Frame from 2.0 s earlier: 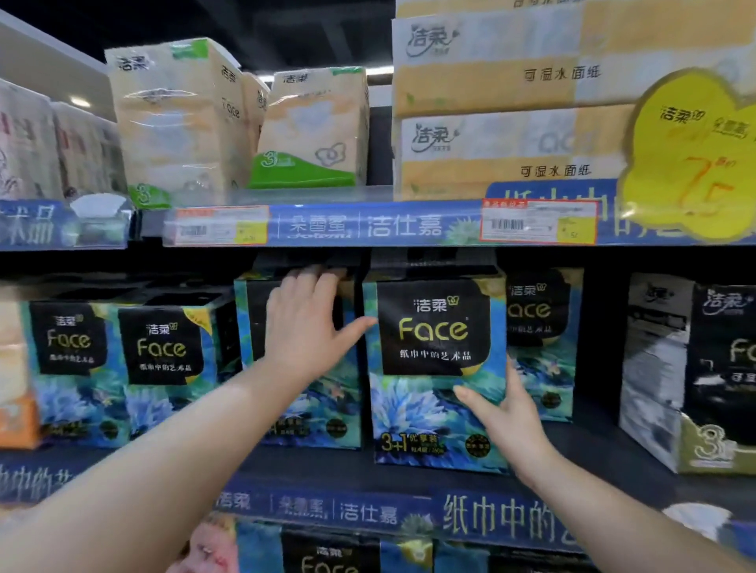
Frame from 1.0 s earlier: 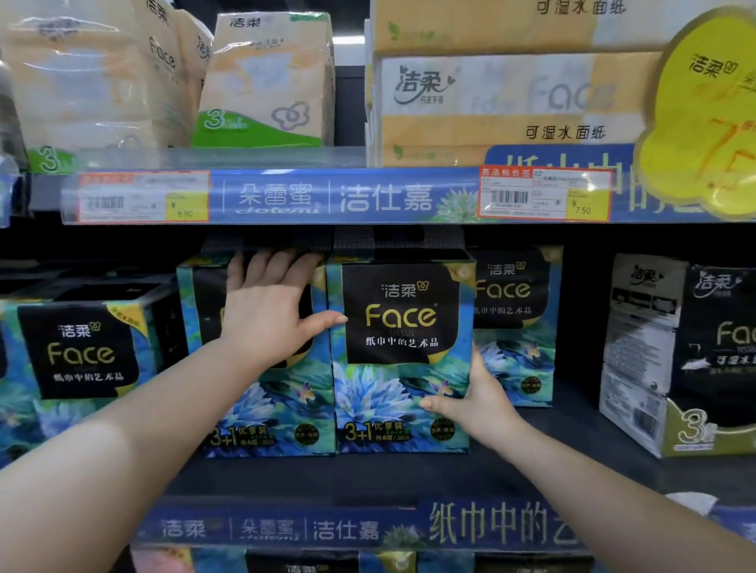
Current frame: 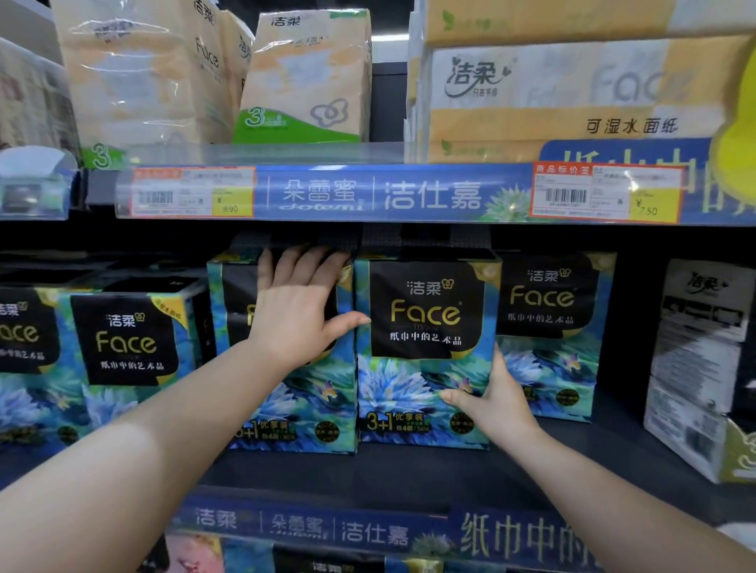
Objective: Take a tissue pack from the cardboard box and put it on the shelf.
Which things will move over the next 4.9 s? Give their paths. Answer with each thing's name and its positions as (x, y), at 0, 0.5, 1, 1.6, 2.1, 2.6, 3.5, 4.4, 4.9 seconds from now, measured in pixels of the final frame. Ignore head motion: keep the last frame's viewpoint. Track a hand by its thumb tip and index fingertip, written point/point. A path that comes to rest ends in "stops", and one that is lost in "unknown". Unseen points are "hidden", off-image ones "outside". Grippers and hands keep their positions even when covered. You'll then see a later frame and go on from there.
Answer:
blue Face tissue pack: (548, 333) (548, 333) (548, 333) (535, 332) (544, 335) (545, 333) (562, 335) (578, 350) (578, 350)
left hand: (367, 313)/(338, 263) (367, 316)/(340, 267) (396, 297)/(348, 252) (455, 299)/(444, 238) (454, 300)/(441, 240) (451, 300)/(439, 239) (461, 308)/(442, 242) outside/(531, 477) unknown
right hand: (438, 391)/(480, 333) (440, 381)/(470, 347) (482, 357)/(508, 324) (565, 286)/(600, 242) (588, 283)/(605, 252) (575, 296)/(609, 246) (566, 304)/(564, 253) outside/(670, 502) unknown

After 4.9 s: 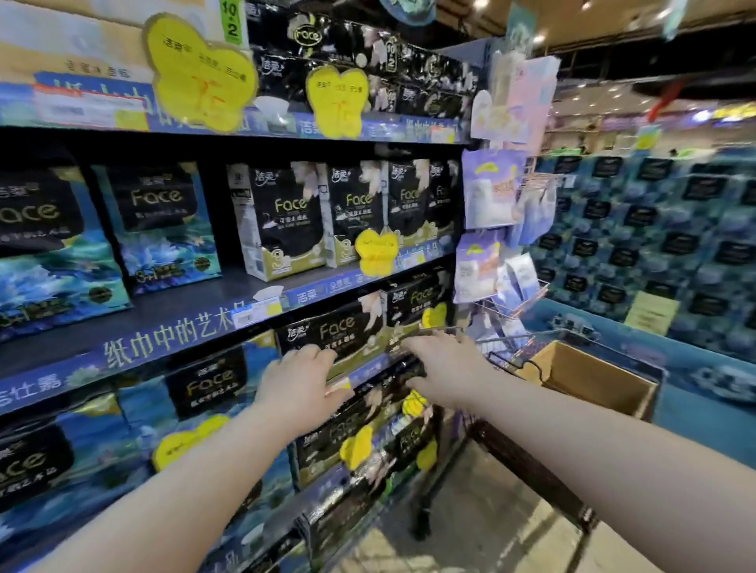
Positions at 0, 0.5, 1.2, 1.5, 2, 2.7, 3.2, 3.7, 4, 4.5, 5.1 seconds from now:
blue Face tissue pack: hidden (555, 428) (555, 428) (555, 428) (555, 428) (555, 428) (552, 439) (560, 441) (567, 428) (568, 376) (573, 322)
left hand: (356, 384)/(336, 351) (683, 433)/(638, 396) outside (741, 405)/(706, 389) (602, 382)/(576, 377) (562, 423)/(538, 426) (552, 440)/(525, 445) (560, 444)/(543, 451) (565, 430)/(549, 436) (566, 376)/(548, 383) (576, 325)/(565, 323)
right hand: (406, 375)/(399, 339) (741, 436)/(715, 393) outside outside (647, 374)/(630, 363) (582, 407)/(566, 404) (560, 434)/(556, 432) (567, 433)/(560, 430) (572, 421)/(567, 419) (572, 371)/(566, 368) (574, 314)/(563, 311)

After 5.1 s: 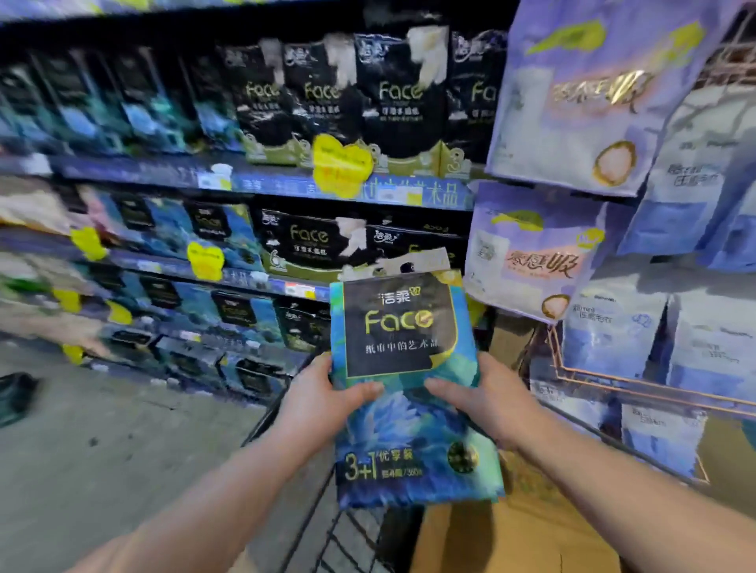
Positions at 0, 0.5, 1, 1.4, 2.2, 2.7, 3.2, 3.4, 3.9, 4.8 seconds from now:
blue Face tissue pack: (410, 388) outside outside outside (116, 114) (142, 95) (170, 98) (182, 104) (194, 106) (198, 104)
left hand: (379, 386)/(361, 367) outside outside outside (87, 100)/(89, 92) (125, 86)/(130, 83) (155, 100)/(147, 81) (141, 80)/(134, 69) (148, 67)/(137, 30) (151, 69)/(141, 38)
right hand: (426, 380)/(447, 370) outside/(10, 368) outside outside (105, 100)/(130, 107) (141, 86)/(157, 88) (171, 102)/(192, 86) (184, 110)/(204, 92) (196, 111)/(218, 93) (203, 112)/(216, 100)

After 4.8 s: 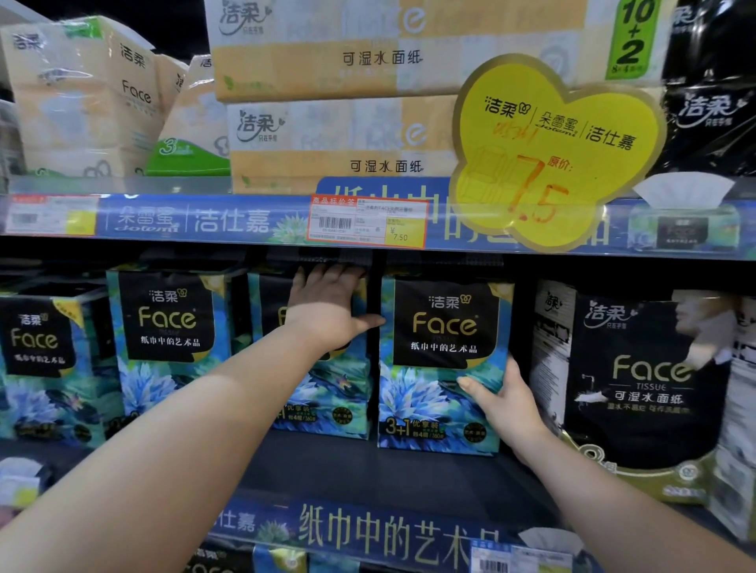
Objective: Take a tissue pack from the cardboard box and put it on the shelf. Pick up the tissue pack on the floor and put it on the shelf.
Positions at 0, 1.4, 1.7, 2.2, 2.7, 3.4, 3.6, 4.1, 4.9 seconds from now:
blue Face tissue pack: (442, 363) (452, 350) stops
left hand: (385, 313)/(361, 262) (427, 450)/(412, 392) (413, 566)/(402, 482) outside unknown
right hand: (458, 381)/(479, 359) (472, 463)/(489, 406) outside/(474, 493) outside unknown

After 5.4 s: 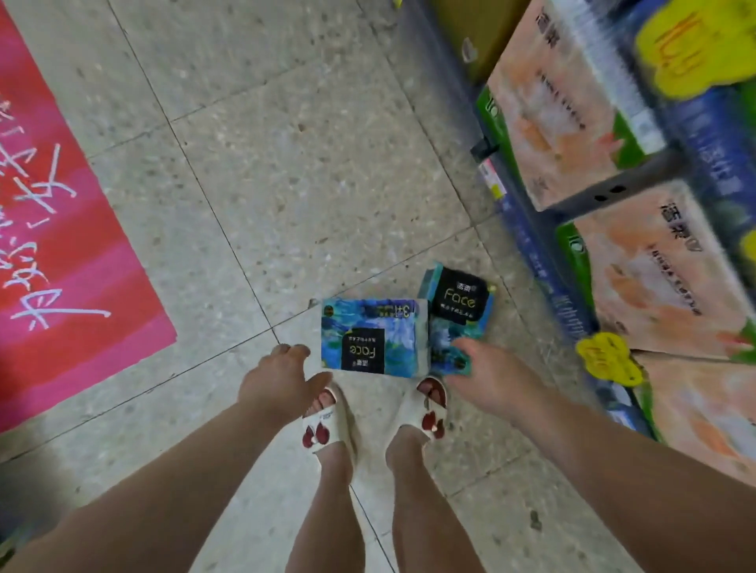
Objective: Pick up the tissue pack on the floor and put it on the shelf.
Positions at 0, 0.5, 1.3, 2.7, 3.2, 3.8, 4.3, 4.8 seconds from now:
blue Face tissue pack: (372, 337) (374, 339) (374, 356) outside hidden hidden hidden hidden
left hand: (329, 367)/(306, 344) (340, 335)/(314, 330) (335, 339)/(319, 347) unknown
right hand: (442, 374)/(449, 345) (402, 340)/(419, 322) (408, 351)/(427, 328) unknown

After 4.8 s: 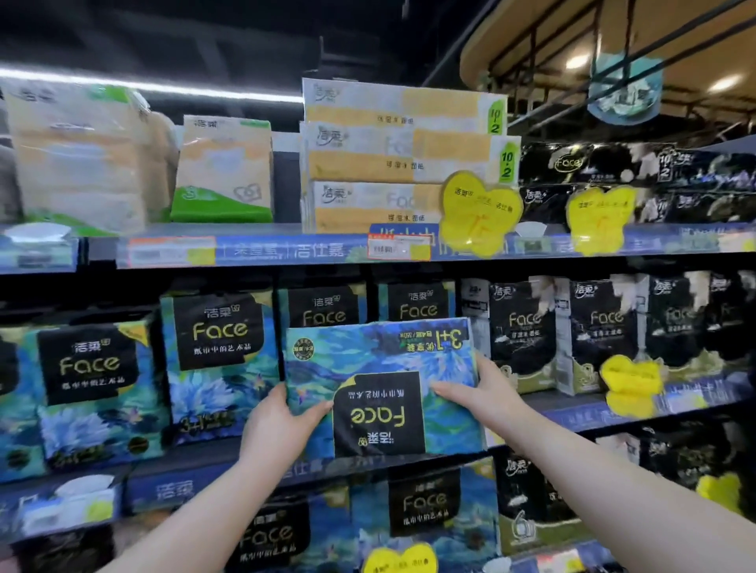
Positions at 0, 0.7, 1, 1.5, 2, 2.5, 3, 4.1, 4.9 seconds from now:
blue Face tissue pack: (384, 389) (377, 381) (377, 373) (375, 353) (370, 355) (376, 346) (383, 340) (362, 368) (348, 369)
left hand: (330, 394)/(284, 381) (326, 374)/(289, 342) (387, 355)/(363, 301) (358, 333)/(335, 303) (357, 332)/(334, 302) (341, 333)/(334, 307) (374, 345)/(335, 305) (358, 353)/(307, 316) (298, 347)/(289, 319)
right hand: (428, 384)/(443, 355) (425, 378)/(427, 349) (414, 361)/(419, 332) (412, 307)/(419, 292) (401, 384)/(400, 363) (409, 361)/(412, 329) (419, 360)/(405, 335) (379, 311)/(372, 290) (369, 328)/(369, 324)

